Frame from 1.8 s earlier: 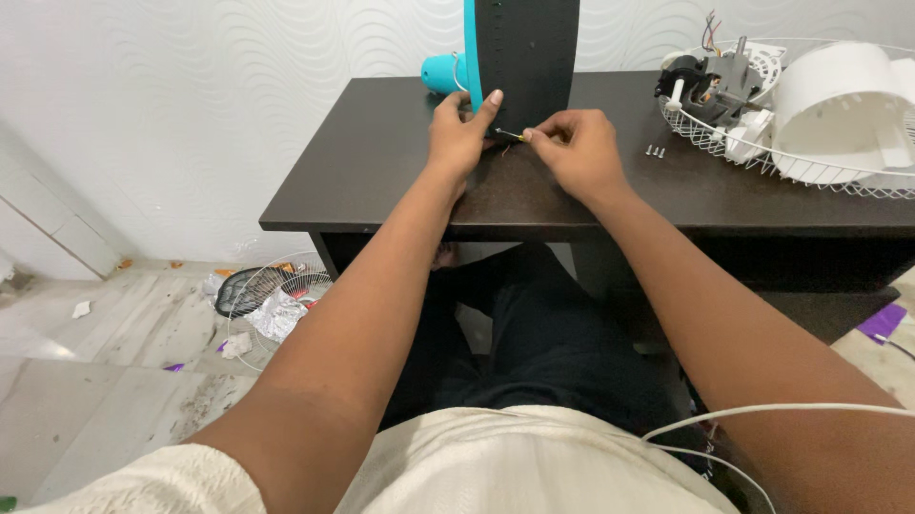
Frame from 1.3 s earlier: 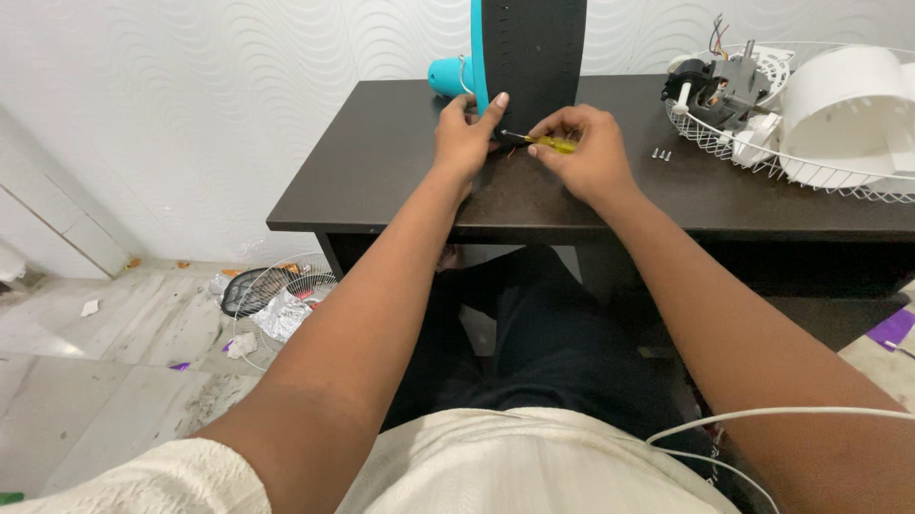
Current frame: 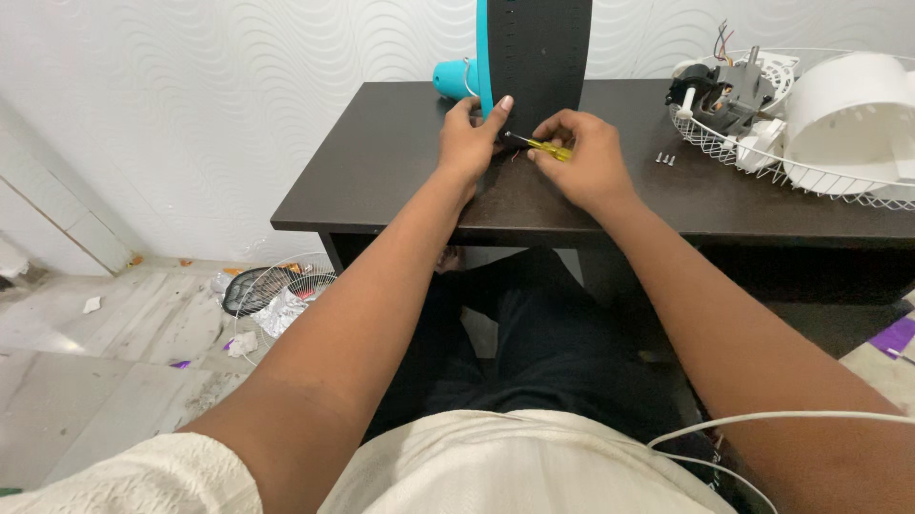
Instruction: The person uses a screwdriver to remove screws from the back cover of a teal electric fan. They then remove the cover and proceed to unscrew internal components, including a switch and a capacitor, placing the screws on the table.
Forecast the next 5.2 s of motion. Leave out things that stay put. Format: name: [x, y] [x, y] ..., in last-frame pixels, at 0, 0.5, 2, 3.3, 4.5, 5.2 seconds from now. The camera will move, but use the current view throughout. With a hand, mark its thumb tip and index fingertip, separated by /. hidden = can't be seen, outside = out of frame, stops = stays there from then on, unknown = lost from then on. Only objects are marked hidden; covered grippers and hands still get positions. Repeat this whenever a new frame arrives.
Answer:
yellow-handled screwdriver: [545, 147] [544, 148] [567, 117] [585, 74] [585, 110] hidden
black vented fan cover: [539, 61] [539, 63] [541, 65] [519, 70] [481, 59] [466, 69]
teal fan base: [483, 66] [485, 65] [486, 67] [454, 71] hidden hidden
small silver screw: [508, 134] [509, 134] [542, 94] hidden [688, 168] [688, 168]
left hand: [509, 100]/[489, 103] [509, 99]/[486, 102] [508, 98]/[483, 102] [491, 101]/[435, 52] [413, 32]/[418, 49] [432, 87]/[360, 79]
right hand: [531, 148]/[541, 140] [535, 156]/[539, 141] [559, 128]/[557, 114] [584, 84]/[591, 70] [579, 114]/[576, 109] [542, 87]/[544, 88]

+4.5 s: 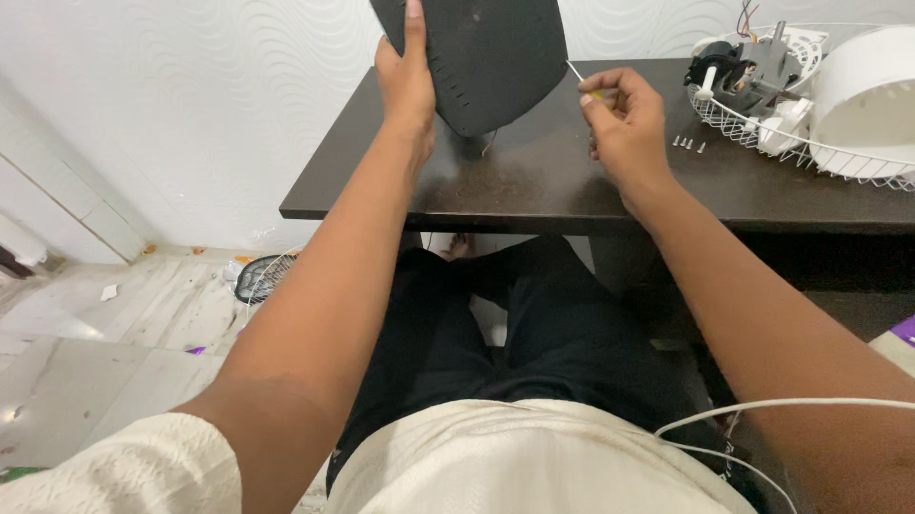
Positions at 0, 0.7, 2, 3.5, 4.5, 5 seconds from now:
yellow-handled screwdriver: [590, 90] hidden [614, 48] hidden [598, 104] [599, 102]
black vented fan cover: [483, 40] [467, 52] [476, 80] hidden [567, 115] [579, 108]
teal fan base: hidden hidden hidden [447, 73] [413, 75] [413, 75]
left hand: [413, 13]/[419, 32] [434, 70]/[361, 64] [426, 61]/[410, 63] [389, 69]/[371, 66] [511, 96]/[509, 68] [583, 134]/[576, 117]
right hand: [584, 94]/[581, 90] [546, 68]/[549, 68] [584, 54]/[584, 51] unknown

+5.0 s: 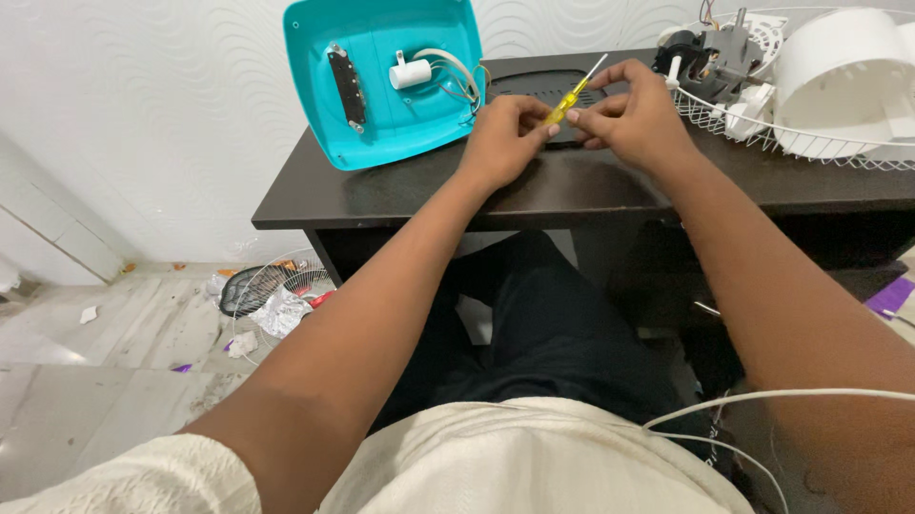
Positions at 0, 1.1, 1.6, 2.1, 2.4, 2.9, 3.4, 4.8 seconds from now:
yellow-handled screwdriver: [572, 97] [518, 92] [518, 90] [522, 91] [525, 91] [524, 93] [524, 92] [543, 98]
black vented fan cover: [550, 91] [550, 91] [550, 91] [550, 91] [550, 91] [550, 91] [558, 105] [600, 99]
left hand: [558, 129]/[550, 113] [513, 122]/[496, 110] [515, 122]/[498, 111] [517, 125]/[502, 113] [517, 126]/[501, 114] [518, 127]/[502, 115] [519, 126]/[504, 115] [433, 75]/[421, 64]
right hand: [584, 114]/[600, 92] [589, 119]/[590, 109] [599, 104]/[593, 91] [642, 132]/[640, 118] [622, 119]/[621, 110] [597, 113]/[595, 97] [612, 137]/[620, 128] [537, 100]/[530, 118]

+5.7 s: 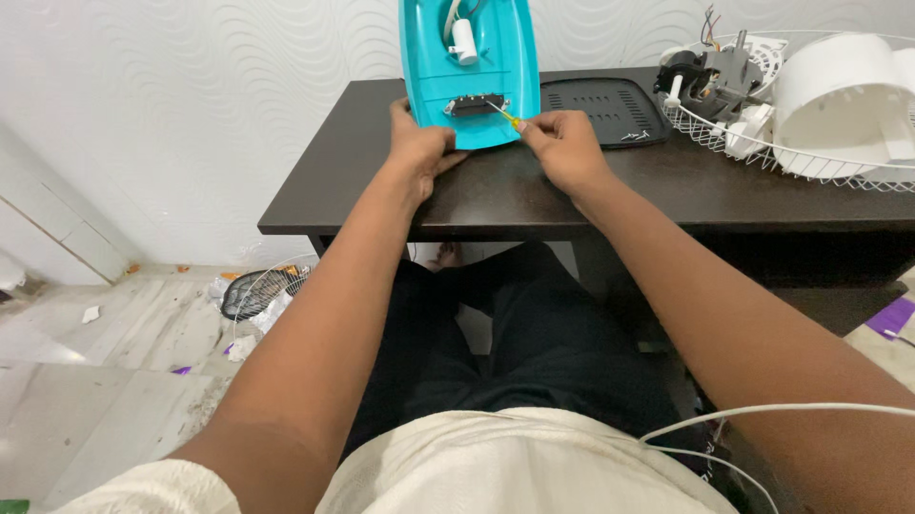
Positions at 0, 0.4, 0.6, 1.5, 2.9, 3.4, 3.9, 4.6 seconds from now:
yellow-handled screwdriver: [515, 123] [513, 117] [509, 122] [500, 121] [484, 96] [481, 100] [487, 108] [494, 127]
left hand: [451, 138]/[421, 102] [464, 125]/[434, 90] [463, 130]/[437, 94] [449, 110]/[437, 94] [445, 105]/[436, 96] [452, 106]/[437, 101] [451, 108]/[437, 99] [439, 120]/[421, 101]
right hand: [520, 125]/[517, 137] [518, 118]/[518, 123] [505, 123]/[503, 118] [503, 116]/[506, 126] [475, 105]/[480, 89] [467, 106]/[478, 90] [469, 108]/[492, 103] [481, 118]/[491, 117]

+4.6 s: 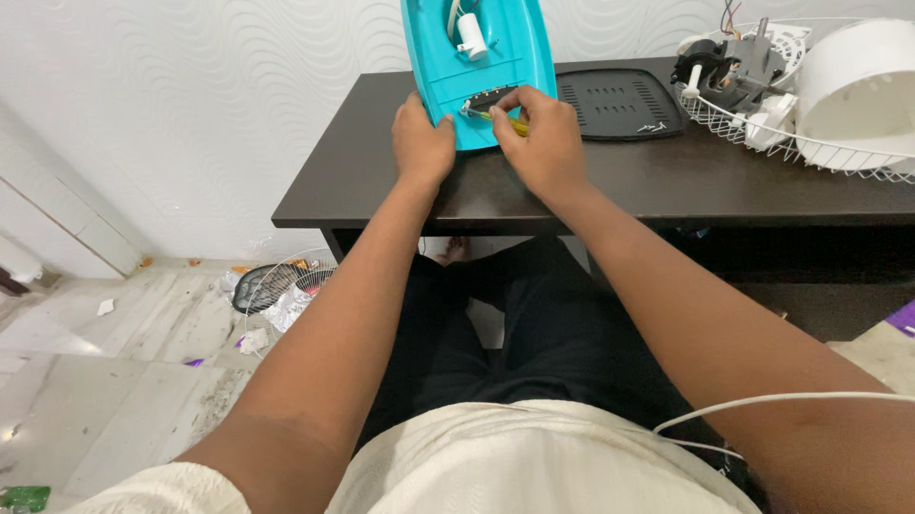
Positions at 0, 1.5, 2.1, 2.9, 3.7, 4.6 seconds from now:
yellow-handled screwdriver: [505, 121] [502, 125] [500, 124] [479, 106] [475, 107] [472, 108]
left hand: [448, 115]/[430, 96] [447, 122]/[426, 96] [447, 122]/[425, 94] [438, 107]/[407, 80] stops
right hand: [492, 113]/[501, 112] [485, 115]/[497, 119] [491, 124]/[498, 115] [463, 121]/[482, 109] [463, 113]/[477, 106] [461, 114]/[472, 106]

